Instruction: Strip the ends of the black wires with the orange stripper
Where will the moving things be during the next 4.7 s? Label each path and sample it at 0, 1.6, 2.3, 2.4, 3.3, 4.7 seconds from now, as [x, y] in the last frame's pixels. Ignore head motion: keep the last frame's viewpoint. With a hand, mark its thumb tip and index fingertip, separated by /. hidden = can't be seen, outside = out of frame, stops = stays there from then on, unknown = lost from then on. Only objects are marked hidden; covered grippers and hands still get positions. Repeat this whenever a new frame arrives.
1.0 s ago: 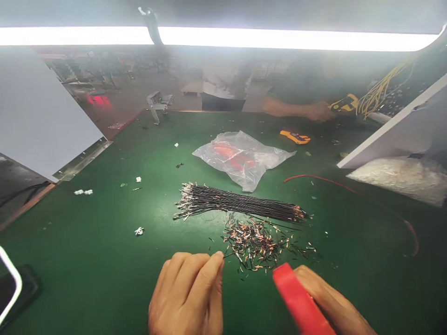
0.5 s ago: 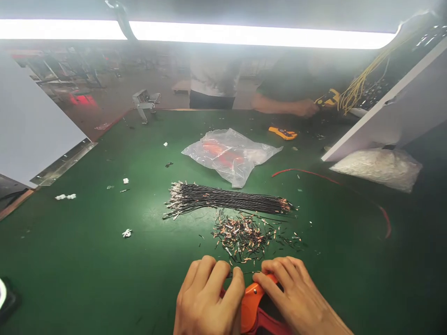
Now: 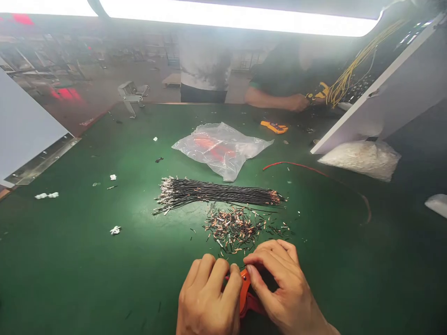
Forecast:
orange and red wire stripper: [245, 293] [245, 293] [245, 293] [245, 293] [245, 293] [270, 262]
single black wire: [235, 273] hidden hidden hidden hidden [140, 266]
right hand: [253, 263]/[247, 270] [256, 254]/[247, 256] [258, 263]/[245, 268] [258, 266]/[245, 270] [259, 308]/[253, 266] outside/[242, 284]

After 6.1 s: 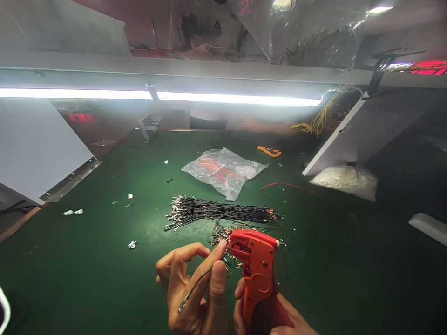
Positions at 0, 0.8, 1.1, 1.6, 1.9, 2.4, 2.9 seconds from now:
orange and red wire stripper: [258, 281] [274, 267] [268, 269] [266, 268] [266, 268] [272, 270] [274, 260]
single black wire: [198, 281] [220, 283] [222, 280] [233, 281] [243, 299] [245, 302] [246, 295]
left hand: [214, 261]/[224, 243] [230, 266]/[239, 244] [233, 265]/[242, 245] [235, 269]/[248, 250] [241, 275]/[251, 257] [246, 273]/[256, 258] [244, 268]/[252, 262]
right hand: outside/[238, 301] [284, 325]/[250, 284] outside/[245, 290] [277, 317]/[242, 319] [267, 304]/[246, 315] [273, 310]/[258, 325] [276, 289]/[267, 308]

